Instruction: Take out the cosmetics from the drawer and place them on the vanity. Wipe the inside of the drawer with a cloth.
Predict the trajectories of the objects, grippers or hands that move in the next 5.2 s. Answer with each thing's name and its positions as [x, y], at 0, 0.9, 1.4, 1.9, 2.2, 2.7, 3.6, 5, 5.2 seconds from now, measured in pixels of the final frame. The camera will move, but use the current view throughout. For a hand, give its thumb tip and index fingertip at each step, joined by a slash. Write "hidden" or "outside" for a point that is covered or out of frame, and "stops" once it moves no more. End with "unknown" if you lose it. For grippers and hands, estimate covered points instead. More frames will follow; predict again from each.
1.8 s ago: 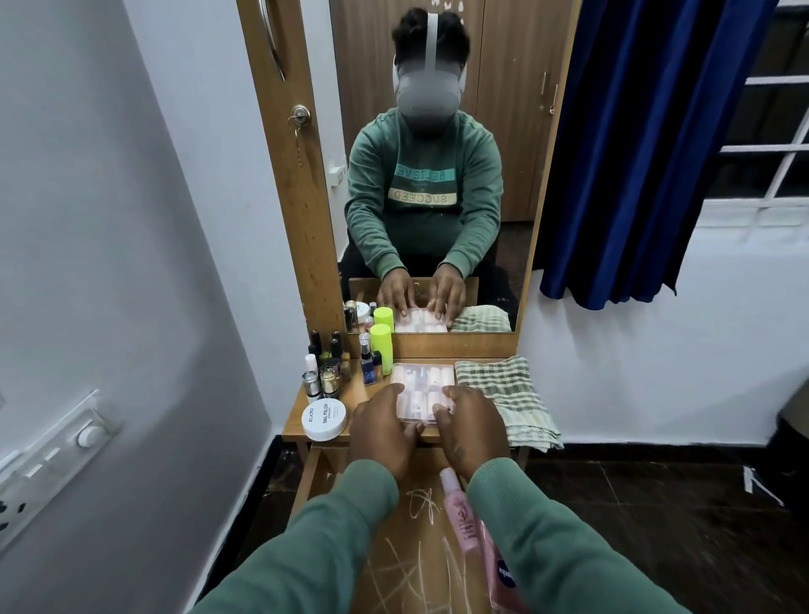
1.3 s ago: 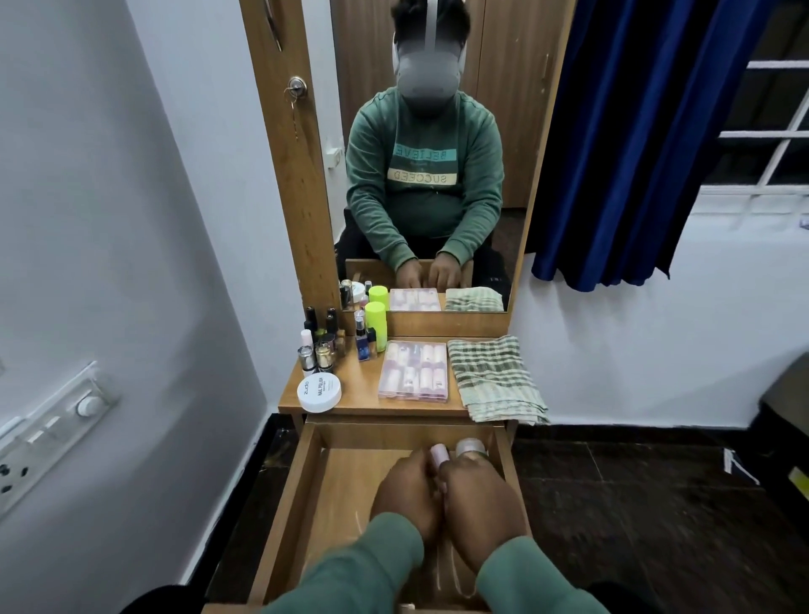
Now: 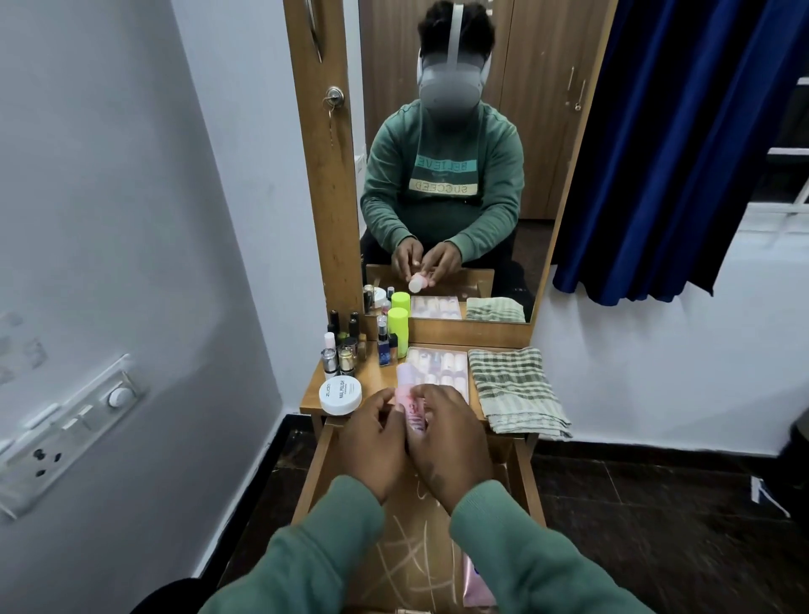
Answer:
small pink bottle: [410, 400] [420, 359] [415, 365] stops
pink Vaseline tube: [475, 581] [475, 581] [474, 501] [468, 510] [463, 506] [455, 375] [447, 369] stops
green checked cloth: [517, 391] [517, 391] [517, 391] [517, 391] [517, 391] [517, 391] [513, 389] [432, 474] [428, 474]
left hand: [394, 404]/[396, 383] [409, 358]/[410, 351] [459, 499]/[460, 497] [455, 539]/[457, 515] [456, 530]/[450, 500] [446, 400]/[432, 370] [462, 522]/[473, 528] [417, 535]/[424, 542] [346, 486]/[358, 486]
right hand: [403, 409]/[410, 388] [418, 361]/[427, 347] [459, 505]/[469, 454] [475, 511]/[478, 471] [463, 517]/[474, 452] [458, 379]/[467, 350] [517, 446]/[515, 402] [453, 472]/[444, 457] [447, 478]/[441, 465]

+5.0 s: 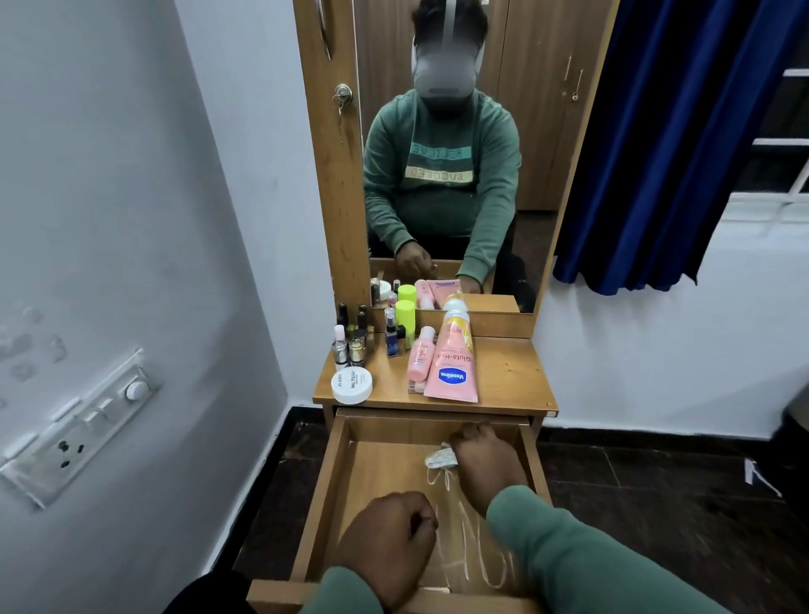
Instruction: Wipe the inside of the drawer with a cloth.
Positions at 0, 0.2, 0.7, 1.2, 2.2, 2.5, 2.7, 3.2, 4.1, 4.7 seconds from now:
green checked cloth: [442, 458] [438, 458] [413, 454] [359, 454] [457, 482] [465, 477] [460, 471] [371, 460] [338, 566] [370, 512]
left hand: [430, 515]/[437, 522] [362, 471]/[373, 471] [332, 485]/[345, 470] [340, 482]/[342, 468] [337, 488]/[351, 476] [339, 483]/[351, 474] [325, 478]/[343, 477] [276, 447]/[330, 466] stops
right hand: [462, 457]/[452, 443] [456, 463]/[449, 451] [437, 461]/[424, 444] [383, 465]/[365, 448] [471, 468]/[455, 456] [483, 462]/[478, 454] [485, 468]/[479, 463] [405, 457]/[392, 452] [360, 562]/[340, 571] [388, 509]/[372, 514]

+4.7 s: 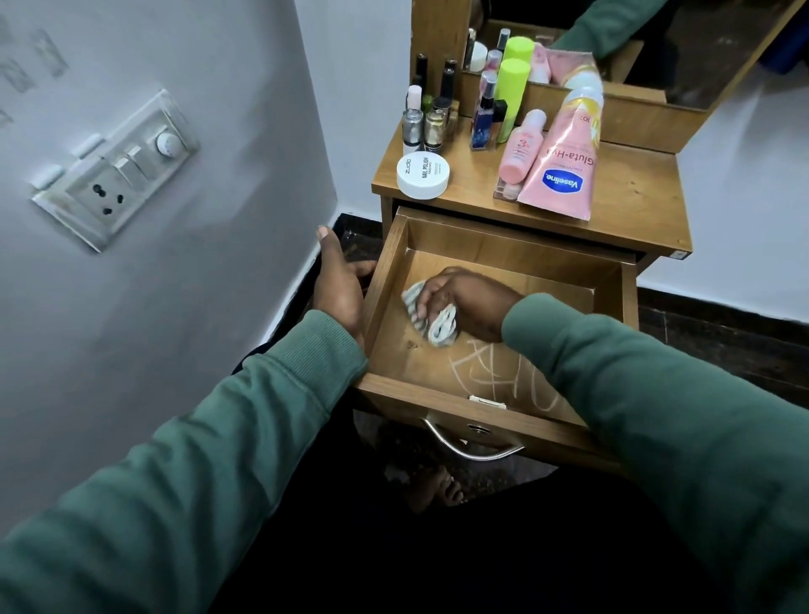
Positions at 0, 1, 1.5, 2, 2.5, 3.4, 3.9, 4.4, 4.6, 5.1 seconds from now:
green checked cloth: [432, 317] [460, 306] [512, 371] [434, 340] [409, 312] [544, 312] [541, 338] [512, 348] [489, 375] [546, 399]
right hand: [443, 320]/[425, 322] [483, 309]/[453, 306] [510, 366]/[499, 369] [464, 338]/[423, 328] [408, 303]/[402, 303] [560, 305]/[544, 288] [553, 340]/[544, 327] [525, 348]/[507, 331] [506, 381]/[476, 373] [561, 395]/[546, 390]

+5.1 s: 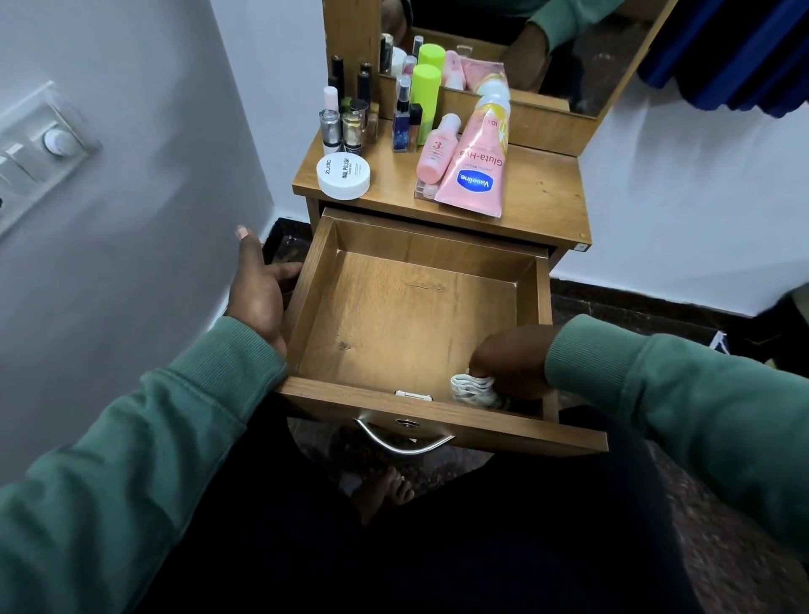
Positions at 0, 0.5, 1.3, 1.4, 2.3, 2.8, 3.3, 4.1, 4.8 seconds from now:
green checked cloth: [475, 389] [476, 311] [454, 308] [454, 331] [491, 307] [490, 402] [329, 362] [351, 266] [472, 312]
right hand: [488, 383]/[476, 380] [486, 301]/[471, 307] [483, 319]/[461, 304] [480, 345]/[456, 329] [498, 295]/[502, 293] [500, 397]/[489, 389] [342, 356]/[325, 365] [372, 272]/[357, 254] [483, 324]/[480, 302]

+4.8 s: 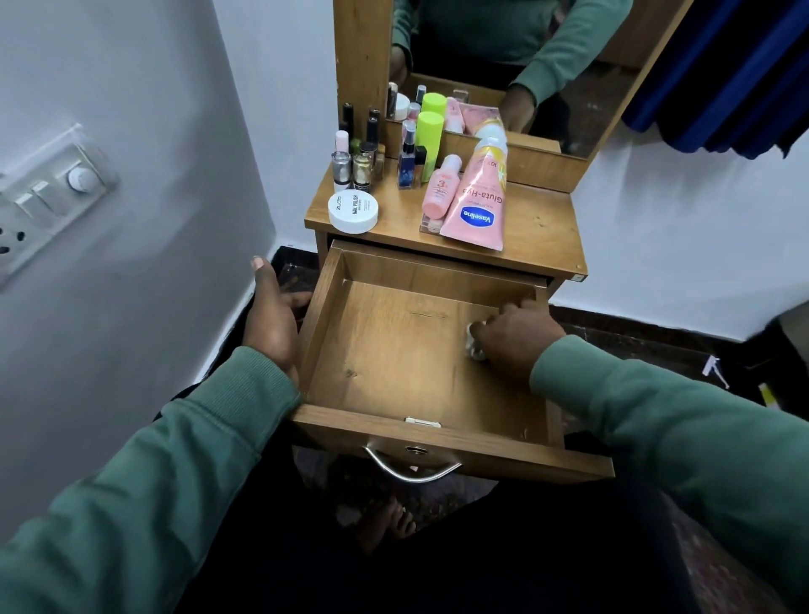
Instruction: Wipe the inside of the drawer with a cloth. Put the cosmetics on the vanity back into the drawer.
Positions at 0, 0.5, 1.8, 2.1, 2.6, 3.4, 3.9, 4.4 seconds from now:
green checked cloth: [475, 341] [481, 359] [598, 197] [553, 193] [551, 209] stops
green nail polish bottle: [348, 123] [348, 123] [348, 123] [348, 123] [348, 123] [347, 123] [346, 124] [342, 104]
yellow nail polish bottle: [373, 128] [373, 128] [373, 128] [373, 128] [373, 128] [373, 125] [373, 123] [371, 101]
left hand: [257, 256]/[328, 295] [427, 304]/[416, 326] [580, 194]/[617, 141] [562, 234]/[570, 215] [571, 282]/[581, 224] [375, 85]/[392, 81] [339, 90]/[354, 99] [334, 68]/[351, 75]
right hand: [486, 351]/[482, 330] [505, 345]/[473, 331] [617, 219]/[627, 182] [576, 225]/[576, 219] [570, 248]/[575, 220] [429, 109]/[427, 113] [387, 92]/[366, 93] [379, 78]/[362, 72]

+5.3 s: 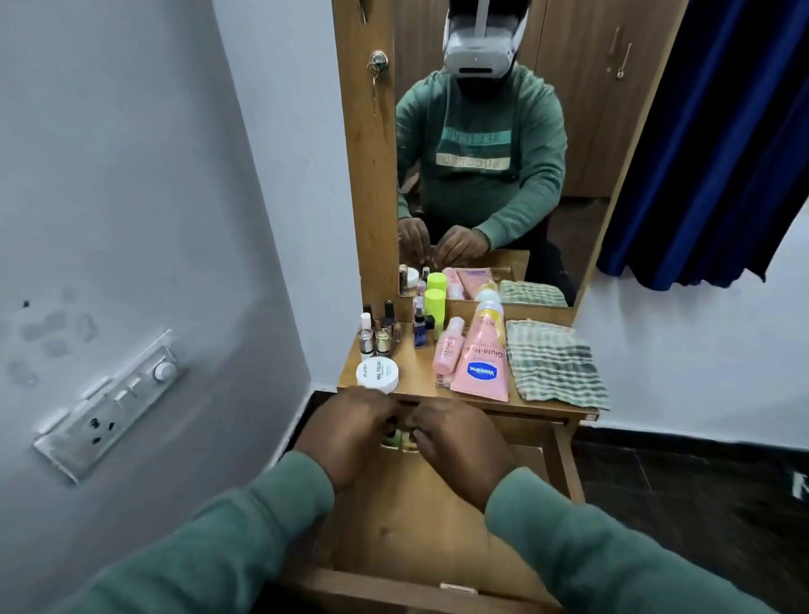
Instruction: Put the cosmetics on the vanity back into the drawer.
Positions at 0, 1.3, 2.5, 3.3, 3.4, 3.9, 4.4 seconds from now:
small purple nail polish bottle: [368, 317] [368, 317] [368, 317] [357, 302] [349, 284] [374, 430] [384, 451]
beige nail polish bottle: [391, 323] [391, 323] [391, 323] [390, 298] [389, 269] [412, 430] [402, 449]
left hand: [382, 423]/[402, 422] [374, 423]/[384, 408] [350, 302]/[355, 299] [340, 282]/[351, 282] [331, 265]/[341, 265] [357, 420]/[371, 413] [376, 436]/[384, 429]
right hand: [416, 431]/[405, 422] [403, 427]/[399, 427] [405, 300]/[401, 298] [393, 274]/[390, 276] [396, 251]/[393, 253] [424, 411]/[415, 400] [408, 439]/[403, 432]

